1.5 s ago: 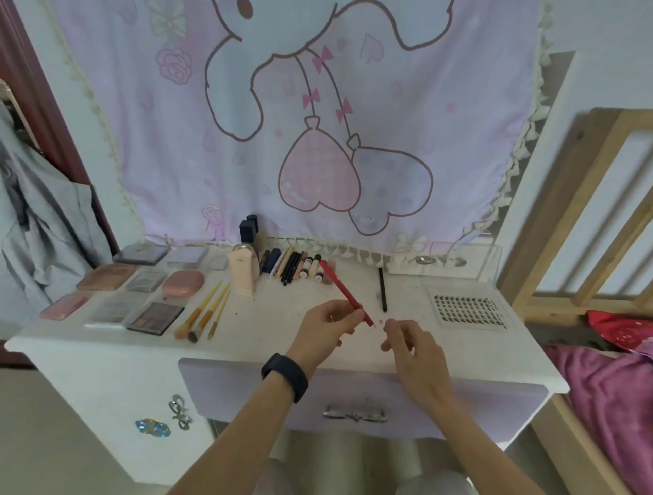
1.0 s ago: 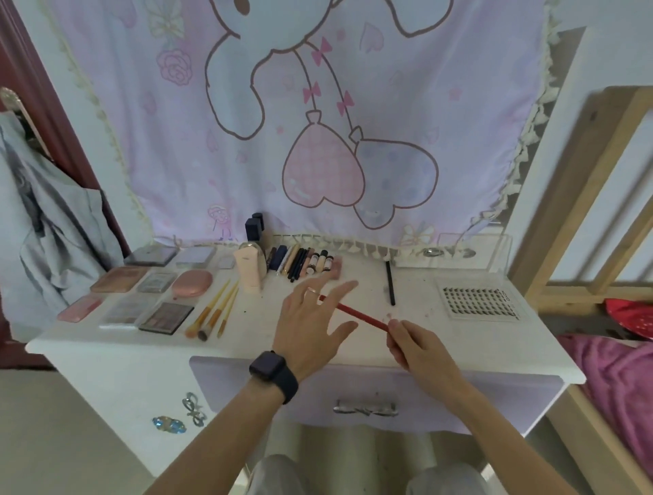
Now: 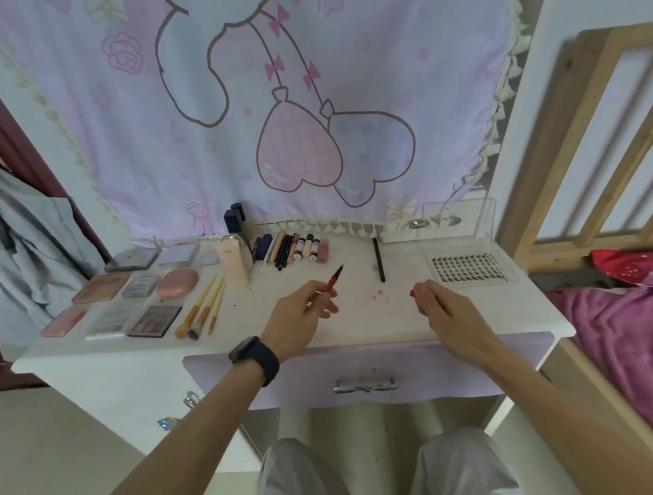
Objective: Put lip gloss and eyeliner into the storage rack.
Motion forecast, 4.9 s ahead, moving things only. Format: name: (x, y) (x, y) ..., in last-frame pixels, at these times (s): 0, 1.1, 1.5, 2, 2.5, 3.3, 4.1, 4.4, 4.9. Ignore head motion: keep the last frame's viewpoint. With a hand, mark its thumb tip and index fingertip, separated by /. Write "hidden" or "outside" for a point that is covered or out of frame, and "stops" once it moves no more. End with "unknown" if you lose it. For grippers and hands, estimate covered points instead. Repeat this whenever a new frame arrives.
red eyeliner pen: (331, 284) (419, 262) (424, 261) stops
red eyeliner cap: (413, 293) (469, 292) (466, 294) (462, 295) (469, 295) (414, 270) (426, 273) stops
left hand: (325, 292)/(334, 296) (430, 258)/(421, 259) (427, 254)/(423, 256) (431, 256)/(425, 253) (464, 278)/(461, 276) (420, 256)/(415, 260) (432, 264)/(429, 263) (419, 258)/(414, 258) (328, 285)/(327, 281)
right hand: (419, 283)/(423, 312) (470, 289)/(466, 291) (467, 290)/(461, 294) (463, 291)/(459, 294) (460, 295)/(460, 285) (459, 294)/(462, 296) (463, 301)/(461, 301) (464, 303)/(461, 304) (396, 312)/(395, 310)

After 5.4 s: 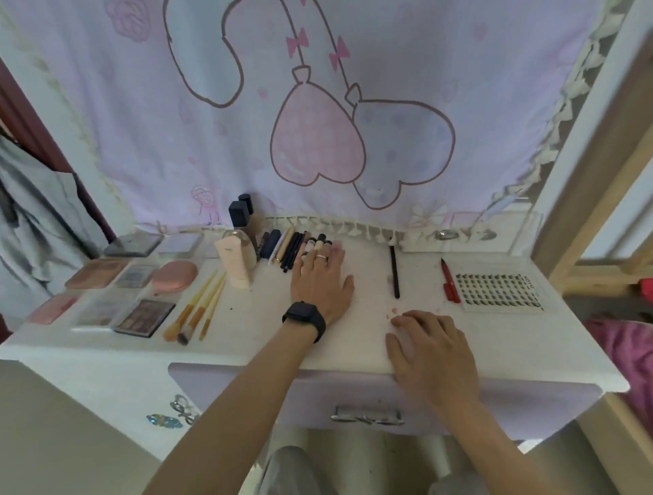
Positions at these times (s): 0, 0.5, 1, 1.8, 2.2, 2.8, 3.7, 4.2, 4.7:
pink lip gloss tube: (336, 251) (342, 280) (392, 307) (382, 311) (380, 305) (378, 302) (381, 301) (384, 300) (383, 293)
pink lip gloss cap with wand: hidden hidden (404, 308) (398, 311) (398, 308) (396, 304) (398, 301) (398, 296) (385, 282)
left hand: (349, 274)/(337, 242) (347, 274)/(331, 284) (391, 310)/(399, 300) (382, 290)/(387, 301) (376, 285)/(387, 306) (371, 282)/(381, 299) (376, 295)/(379, 292) (380, 297)/(379, 296) (376, 298)/(377, 291)
right hand: (395, 339)/(399, 326) (396, 340)/(400, 327) (403, 292)/(395, 319) (401, 294)/(381, 316) (394, 303)/(395, 316) (397, 297)/(397, 289) (402, 291)/(398, 292) (390, 285)/(394, 298) (374, 277)/(379, 277)

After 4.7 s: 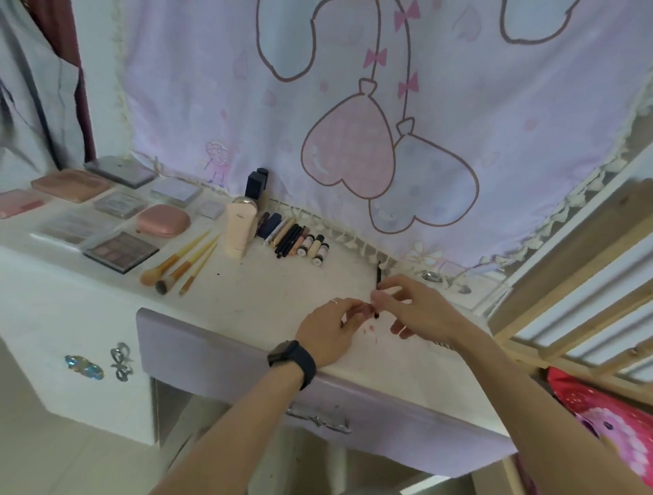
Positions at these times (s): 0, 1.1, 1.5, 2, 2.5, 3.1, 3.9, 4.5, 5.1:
pink lip gloss tube: (365, 308) (365, 306) (367, 308) (367, 309) (368, 307) (370, 308) (369, 308) (364, 304) (435, 336)
pink lip gloss cap with wand: (381, 299) (380, 297) (383, 302) (383, 302) (384, 299) (392, 298) (407, 295) (438, 307) (464, 358)
left hand: (364, 311)/(363, 305) (363, 307)/(363, 306) (359, 309)/(361, 306) (359, 310)/(362, 307) (359, 307)/(363, 307) (362, 306)/(365, 308) (360, 307)/(365, 304) (365, 308)/(360, 308) (441, 341)/(434, 338)
right hand: (374, 291)/(375, 293) (377, 290)/(374, 292) (377, 292)/(382, 301) (380, 296)/(379, 298) (379, 291)/(377, 293) (387, 292)/(381, 289) (407, 285)/(401, 293) (440, 310)/(431, 305) (464, 356)/(464, 350)

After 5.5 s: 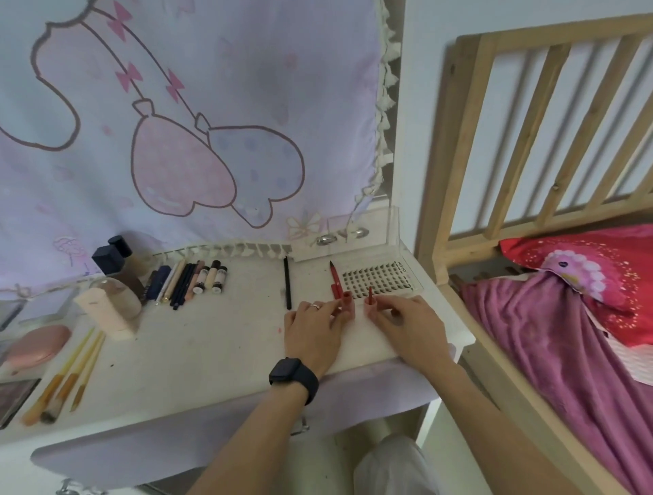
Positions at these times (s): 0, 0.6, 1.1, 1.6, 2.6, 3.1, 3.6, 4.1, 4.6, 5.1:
white lip gloss tube with black ends: (219, 280) (219, 280) (219, 280) (219, 280) (228, 302) (240, 327) (272, 342) (283, 328) (273, 332) (272, 328)
black lip gloss cap with red wand: hidden hidden hidden hidden (230, 296) (247, 339) (272, 336) (295, 333) (284, 327) (281, 327)
left hand: (343, 305)/(342, 298) (355, 308)/(347, 305) (355, 308)/(349, 309) (340, 314)/(334, 305) (221, 303)/(210, 302) (235, 332)/(228, 323) (251, 335)/(249, 359) (273, 328)/(273, 323) (274, 331)/(277, 319) (266, 320)/(272, 324)
right hand: (370, 304)/(370, 298) (372, 306)/(373, 301) (371, 306)/(373, 303) (379, 321)/(383, 314) (307, 346)/(314, 330) (280, 340)/(279, 339) (272, 324)/(281, 363) (295, 307)/(297, 342) (290, 306)/(287, 341) (282, 316)/(283, 322)

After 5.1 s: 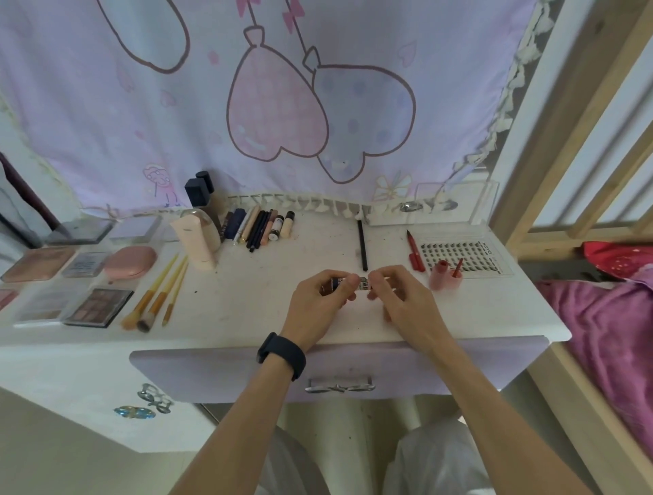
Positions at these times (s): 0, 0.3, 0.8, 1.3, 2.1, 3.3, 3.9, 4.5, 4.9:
white lip gloss tube with black ends: (351, 284) (354, 284) (354, 284) (354, 285) (351, 286) (346, 277) (443, 291) stops
black lip gloss cap with red wand: (368, 284) (375, 281) (370, 284) (375, 276) (383, 263) (465, 290) stops
left hand: (357, 273)/(358, 280) (356, 275)/(360, 281) (359, 280)/(362, 278) (360, 284)/(362, 279) (348, 283)/(350, 275) (346, 274)/(347, 269) (451, 293)/(437, 285) (451, 298)/(435, 295) (453, 299)/(437, 293)
right hand: (372, 272)/(369, 280) (371, 283)/(371, 265) (373, 271)/(367, 282) (371, 267)/(370, 274) (375, 262)/(372, 264) (470, 302)/(463, 289) (466, 296)/(467, 292) stops

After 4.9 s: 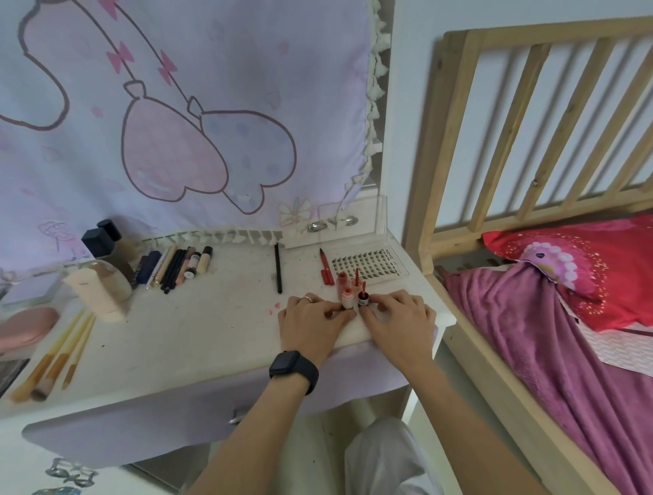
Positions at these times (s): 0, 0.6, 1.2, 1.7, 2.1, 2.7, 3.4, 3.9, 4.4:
beige tube with black cap: (204, 260) (204, 260) (202, 258) (214, 278) (243, 310) (267, 326) (267, 309) (253, 297) (266, 306)
left hand: (353, 306)/(343, 302) (224, 319)/(228, 304) (210, 280)/(205, 261) (207, 273)/(195, 266) (231, 312)/(237, 304) (244, 305)/(245, 337) (234, 291)/(245, 321) (241, 292)/(244, 297) (254, 308)/(255, 299)
right hand: (364, 301)/(366, 297) (307, 355)/(309, 343) (293, 336)/(301, 319) (291, 337)/(302, 319) (278, 327)/(289, 311) (273, 304)/(283, 343) (261, 286)/(254, 333) (259, 276)/(265, 316) (265, 302)/(268, 285)

